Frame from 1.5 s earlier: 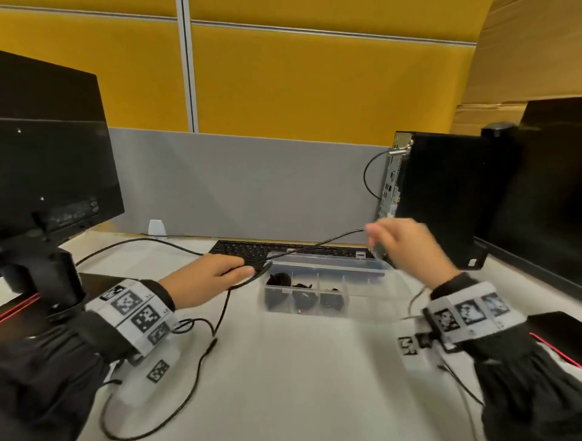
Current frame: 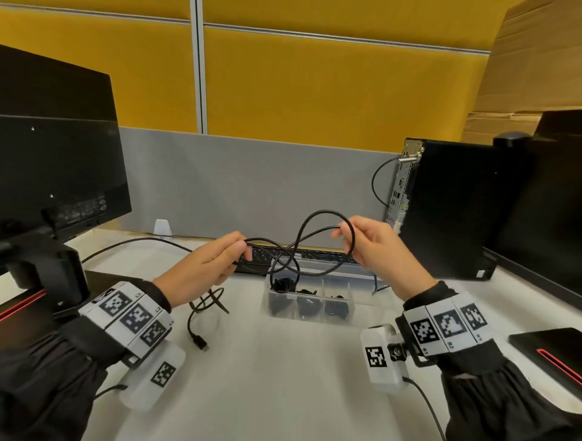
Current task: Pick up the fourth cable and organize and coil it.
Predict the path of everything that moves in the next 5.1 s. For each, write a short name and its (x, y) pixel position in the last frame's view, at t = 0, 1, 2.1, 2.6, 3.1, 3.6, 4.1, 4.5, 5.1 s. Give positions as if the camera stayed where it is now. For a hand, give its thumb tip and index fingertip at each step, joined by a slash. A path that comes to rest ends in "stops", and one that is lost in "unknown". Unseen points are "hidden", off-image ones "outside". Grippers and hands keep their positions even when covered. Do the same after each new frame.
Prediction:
long black USB cable: (305, 244) (325, 234) (307, 217) (337, 318) (364, 196) (326, 241) (339, 234) (302, 220) (274, 242)
thin black cable: (206, 305) (229, 311) (189, 307) (285, 338) stops
left hand: (248, 239)/(249, 260) (214, 263)/(225, 278) (221, 267)/(211, 268) (192, 261)/(209, 254) (310, 206)/(304, 228) (314, 235)/(303, 259) (268, 246)/(256, 270) (282, 212)/(295, 229) (261, 203)/(281, 198)
right hand: (341, 221)/(328, 233) (365, 209)/(361, 222) (397, 213)/(388, 217) (430, 199)/(421, 205) (424, 174)/(423, 172) (327, 238)/(330, 219) (405, 218)/(411, 235) (308, 227)/(308, 250) (278, 273)/(271, 278)

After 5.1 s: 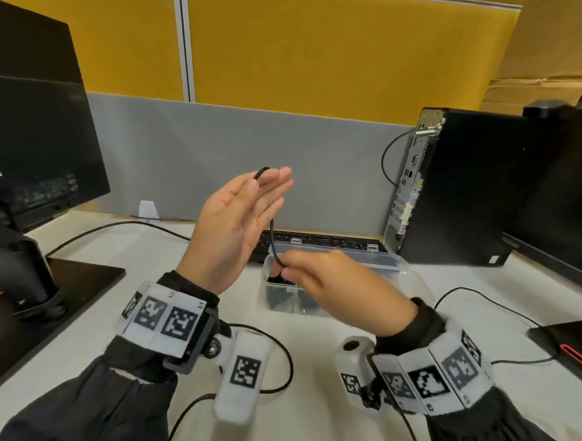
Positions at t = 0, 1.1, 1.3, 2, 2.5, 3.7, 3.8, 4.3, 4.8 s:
long black USB cable: (272, 232) (318, 242) (298, 204) (310, 225) (302, 238) (283, 207) (278, 207) (310, 225) (305, 242)
left hand: (255, 183)/(280, 177) (323, 247)/(328, 268) (297, 190)/(315, 198) (306, 208)/(329, 228) (305, 210)/(323, 238) (292, 193)/(306, 195) (290, 195)/(305, 200) (309, 200)/(330, 233) (309, 212)/(324, 246)
right hand: (277, 269)/(268, 274) (330, 214)/(330, 223) (313, 228)/(308, 245) (315, 228)/(301, 246) (330, 220)/(334, 230) (311, 257)/(311, 278) (312, 262)/(318, 282) (329, 217)/(331, 247) (333, 218)/(330, 229)

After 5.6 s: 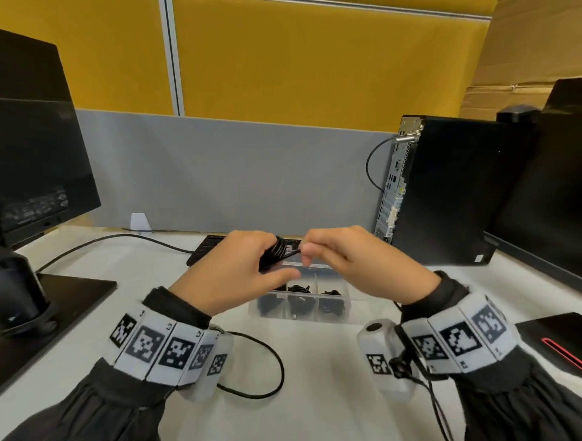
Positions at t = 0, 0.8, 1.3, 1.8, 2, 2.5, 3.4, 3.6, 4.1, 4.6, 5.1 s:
long black USB cable: (274, 251) (282, 225) (296, 254) (269, 217) (289, 240) (247, 225) (285, 238) (285, 233) (288, 229) (280, 229) (278, 236)
left hand: (298, 265)/(270, 270) (281, 198)/(304, 219) (296, 233)/(303, 265) (281, 212)/(293, 234) (296, 220)/(303, 251) (261, 211)/(266, 241) (276, 223)/(272, 252) (277, 216)/(274, 243) (277, 214)/(270, 243) (270, 209)/(275, 239) (263, 219)/(276, 241)
right hand: (302, 247)/(305, 267) (252, 293)/(277, 308) (341, 198)/(363, 228) (285, 250)/(302, 256) (305, 197)/(315, 217) (276, 232)/(288, 258) (285, 217)/(290, 240) (290, 214)/(293, 235) (315, 208)/(299, 200) (298, 217)/(289, 211) (296, 209)/(281, 217)

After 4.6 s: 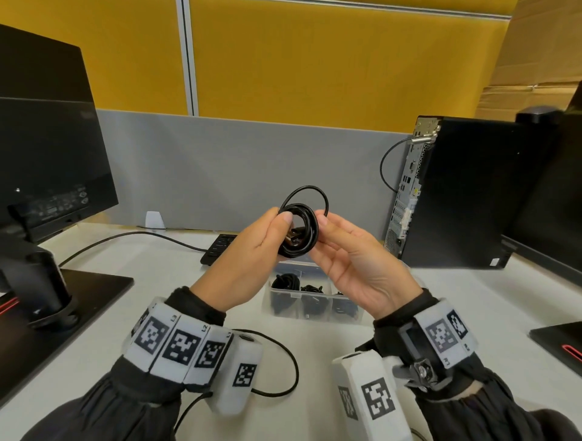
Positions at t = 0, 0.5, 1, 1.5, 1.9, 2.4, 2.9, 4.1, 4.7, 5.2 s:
long black USB cable: (298, 228) (296, 235) (297, 234) (286, 230) (269, 220) (282, 222) (290, 223) (310, 230) (303, 224) (306, 227)
left hand: (290, 208)/(294, 239) (282, 218)/(294, 240) (291, 220)/(288, 246) (277, 213)/(266, 239) (261, 204)/(252, 232) (280, 207)/(268, 228) (284, 207)/(278, 231) (305, 217)/(303, 241) (302, 210)/(298, 230) (302, 208)/(312, 222)
right hand: (317, 216)/(307, 211) (315, 209)/(298, 216) (292, 235)/(287, 220) (326, 204)/(330, 201) (322, 219)/(323, 213) (314, 252)/(315, 259) (331, 208)/(321, 225) (337, 198)/(319, 201) (322, 202)/(333, 179) (315, 213)/(308, 203)

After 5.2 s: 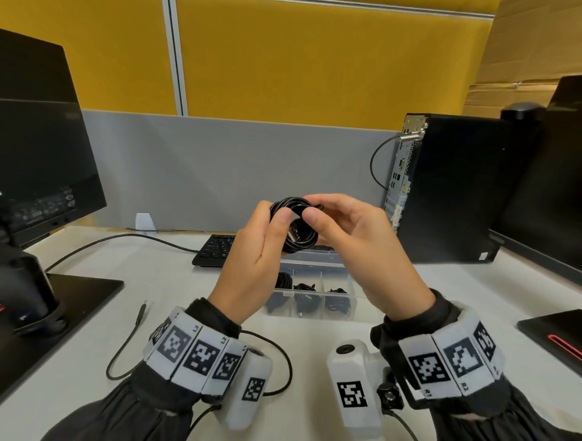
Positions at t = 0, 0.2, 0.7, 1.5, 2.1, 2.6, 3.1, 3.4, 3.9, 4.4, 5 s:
long black USB cable: (296, 225) (292, 223) (299, 228) (282, 232) (261, 220) (259, 234) (281, 260) (280, 251) (280, 256) (279, 243) (339, 237)
left hand: (290, 206)/(301, 220) (286, 205)/(296, 222) (290, 213)/(292, 237) (303, 231)/(298, 227) (283, 215)/(265, 227) (282, 233)/(284, 226) (281, 233)/(286, 240) (277, 227)/(288, 236) (273, 219)/(270, 246) (269, 200)/(282, 231) (324, 200)/(326, 212)
right hand: (304, 210)/(297, 201) (303, 212)/(290, 204) (311, 209)/(289, 207) (297, 241)/(297, 253) (279, 239)/(276, 258) (283, 248)/(268, 258) (291, 250)/(282, 266) (278, 241)/(283, 253) (281, 243)/(301, 265) (298, 222)/(287, 223) (334, 219)/(325, 221)

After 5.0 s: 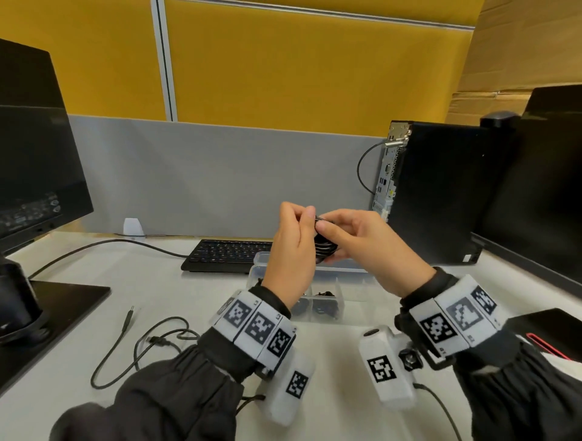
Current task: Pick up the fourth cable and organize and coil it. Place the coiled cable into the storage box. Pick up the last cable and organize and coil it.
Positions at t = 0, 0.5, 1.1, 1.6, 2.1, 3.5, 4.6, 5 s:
long black USB cable: (323, 242) (354, 286) (356, 304) stops
thin black cable: (159, 344) (159, 344) (159, 344) (159, 344) (159, 344) (368, 276) (272, 205) (282, 231)
left hand: (310, 206)/(312, 217) (318, 282)/(320, 286) (320, 287)/(320, 293) (319, 288)/(321, 293) (293, 268)/(294, 271) (196, 271)/(208, 290) (234, 170)/(252, 161) (273, 206)/(278, 222)
right hand: (319, 224)/(310, 226) (346, 277)/(348, 276) (344, 294)/(349, 290) (354, 305)/(357, 293) (317, 260)/(321, 258) (468, 250)/(491, 258) (289, 230)/(281, 230) (294, 226)/(293, 234)

